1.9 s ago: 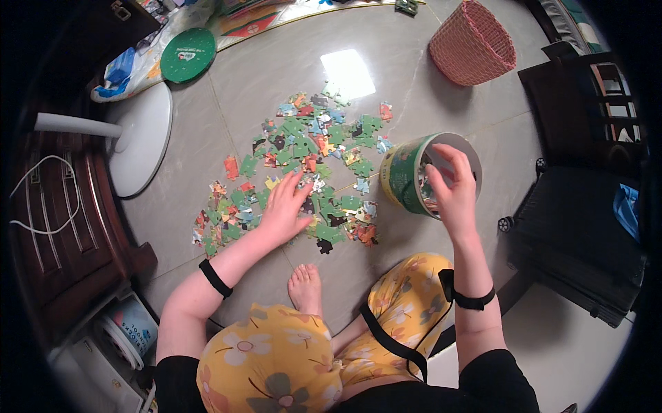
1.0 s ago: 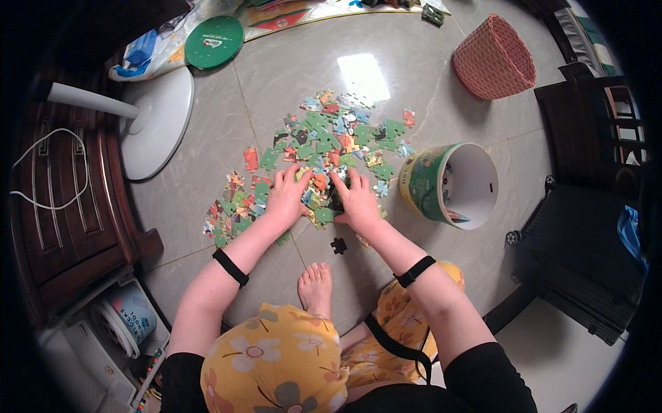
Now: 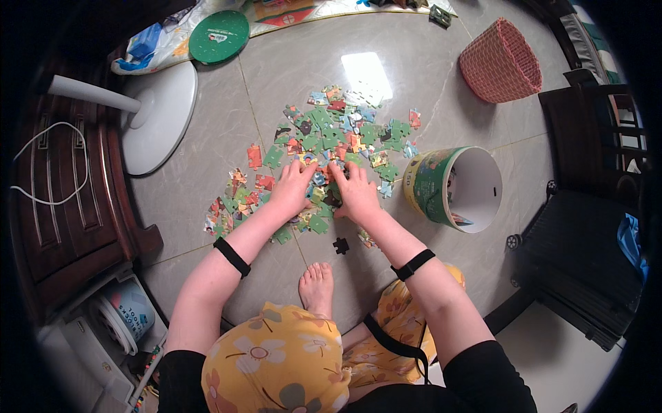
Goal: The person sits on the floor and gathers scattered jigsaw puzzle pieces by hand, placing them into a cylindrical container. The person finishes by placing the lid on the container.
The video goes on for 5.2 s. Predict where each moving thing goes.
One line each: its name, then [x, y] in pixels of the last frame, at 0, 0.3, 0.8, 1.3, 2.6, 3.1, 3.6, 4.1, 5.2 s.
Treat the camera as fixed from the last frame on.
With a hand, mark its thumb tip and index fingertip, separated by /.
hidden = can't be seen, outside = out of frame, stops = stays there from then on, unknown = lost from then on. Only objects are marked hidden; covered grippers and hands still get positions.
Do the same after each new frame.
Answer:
jigsaw puzzle pieces: [323, 186] [323, 183] [350, 172] [484, 189] [304, 184] [298, 192] [318, 172] [321, 164] [328, 182]
left hand: [305, 205]/[315, 166] [308, 192]/[316, 170] [326, 179]/[336, 161] [454, 185]/[472, 171] [276, 234]/[262, 184] [275, 238]/[251, 189] [299, 223]/[283, 170] [298, 217]/[290, 168] [313, 210]/[312, 169]
right hand: [342, 214]/[333, 163] [333, 206]/[332, 166] [350, 184]/[356, 160] [470, 199]/[484, 178] [369, 261]/[356, 209] [358, 221]/[339, 188] [342, 177]/[356, 130] [333, 159]/[355, 116] [351, 208]/[346, 164]

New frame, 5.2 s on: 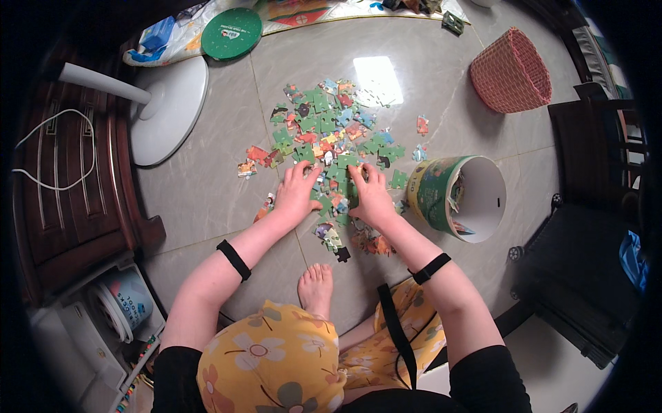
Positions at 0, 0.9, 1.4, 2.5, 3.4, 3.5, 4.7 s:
jigsaw puzzle pieces: [333, 184] [328, 180] [338, 176] [331, 172] [367, 166] [377, 166] [356, 216]
left hand: [317, 211]/[318, 169] [319, 207]/[320, 157] [316, 204]/[317, 159] [318, 203]/[320, 159] [355, 176]/[348, 146] [363, 176]/[357, 146] [317, 255]/[348, 213]
right hand: [355, 211]/[352, 166] [341, 204]/[327, 156] [352, 181]/[375, 158] [327, 192]/[342, 167] [365, 178]/[369, 170] [374, 178]/[378, 169] [387, 251]/[393, 205]

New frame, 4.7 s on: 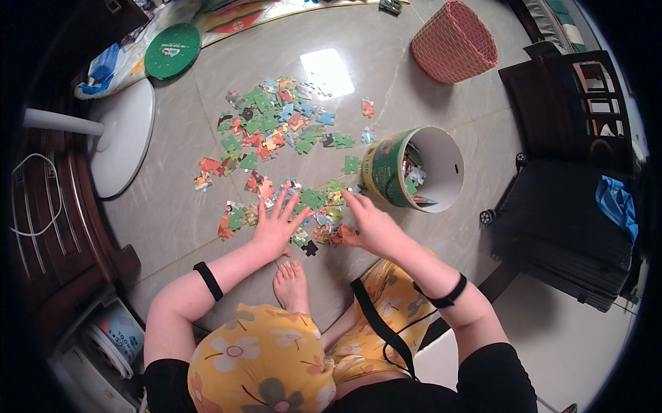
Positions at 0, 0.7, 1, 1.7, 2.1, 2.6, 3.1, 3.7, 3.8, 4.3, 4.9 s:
jigsaw puzzle pieces: [316, 209] [309, 190] [310, 201] [291, 196] [294, 190] [290, 178] [293, 175] [295, 173] [294, 173] [292, 171] [287, 169]
left hand: [287, 254]/[308, 207] [296, 209]/[302, 174] [282, 221]/[280, 183] [282, 233]/[275, 192] [278, 219]/[279, 188] [277, 207]/[265, 159] [285, 203]/[280, 157] [283, 195]/[275, 157] [282, 195]/[275, 155] [283, 195]/[273, 155] [281, 193]/[272, 161]
right hand: [352, 237]/[349, 191] [321, 207]/[315, 171] [348, 226]/[349, 214] [316, 227]/[307, 209] [306, 240]/[303, 234] [311, 202]/[300, 154] [306, 197]/[296, 150] [297, 185]/[310, 150] [297, 185]/[308, 152] [289, 181]/[301, 164] [280, 179]/[284, 165]

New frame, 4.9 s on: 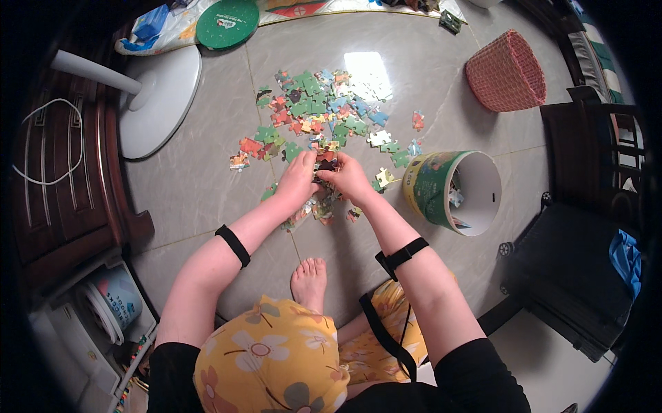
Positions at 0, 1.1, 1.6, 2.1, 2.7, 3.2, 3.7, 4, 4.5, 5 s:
jigsaw puzzle pieces: [327, 165] [477, 188] [318, 193] [313, 196] [313, 200] [310, 191] [314, 185] [312, 186] [307, 183] [303, 184]
left hand: [316, 187]/[314, 154] [365, 211]/[377, 161] [267, 219]/[271, 177] [277, 212]/[276, 182] [291, 221]/[292, 198] [294, 220]/[291, 170] [296, 210]/[290, 174] [299, 209]/[293, 168] [288, 192]/[296, 168] [287, 190]/[292, 171]
right hand: [318, 174]/[324, 160] [468, 195]/[473, 189] [388, 205]/[392, 182] [369, 192]/[380, 172] [338, 216]/[343, 204] [328, 215]/[326, 159] [326, 200]/[337, 164] [324, 201]/[332, 176] [306, 211]/[319, 163] [308, 203]/[312, 184]

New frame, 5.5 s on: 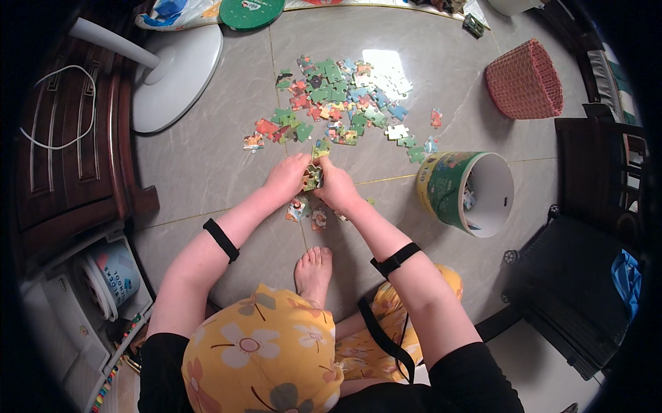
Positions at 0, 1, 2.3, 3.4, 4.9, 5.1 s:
jigsaw puzzle pieces: [312, 177] [501, 189] [321, 203] [315, 215] [469, 199] [345, 102]
left hand: [302, 176]/[305, 165] [325, 220]/[345, 157] [305, 218]/[306, 187] [304, 226]/[307, 207] [433, 206]/[466, 187] [409, 173]/[430, 142]
right hand: [316, 187]/[319, 166] [492, 181]/[499, 176] [341, 215]/[341, 189] [323, 221]/[323, 206] [476, 195]/[482, 176] [465, 201]/[484, 174]

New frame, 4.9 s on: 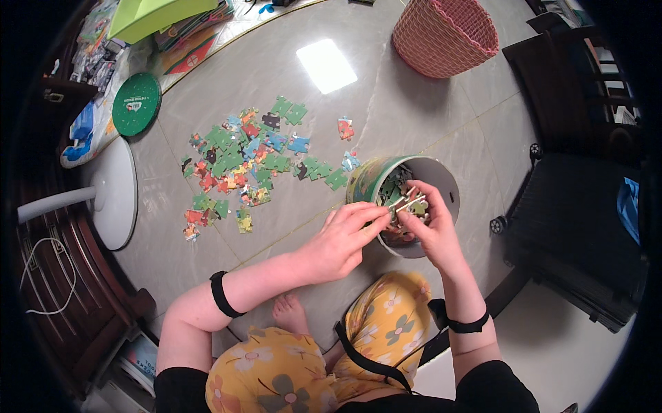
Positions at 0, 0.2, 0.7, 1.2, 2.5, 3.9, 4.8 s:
jigsaw puzzle pieces: [410, 204] [247, 160] [247, 160] [247, 160] [278, 167] [281, 159] [278, 161]
green and yellow cylindrical puzzle container: [404, 202] [404, 202] [419, 173] [432, 133] stops
left hand: [356, 242]/[384, 212] [327, 209]/[334, 171] [270, 208]/[263, 149] [269, 211]/[264, 153] [275, 208]/[270, 161] [273, 198]/[258, 155] [279, 191]/[266, 164]
right hand: [403, 212]/[409, 182] [393, 222]/[412, 178] [395, 213]/[390, 181] [340, 204]/[347, 165] [283, 189]/[296, 169] [298, 177]/[309, 141] [274, 178]/[285, 161]

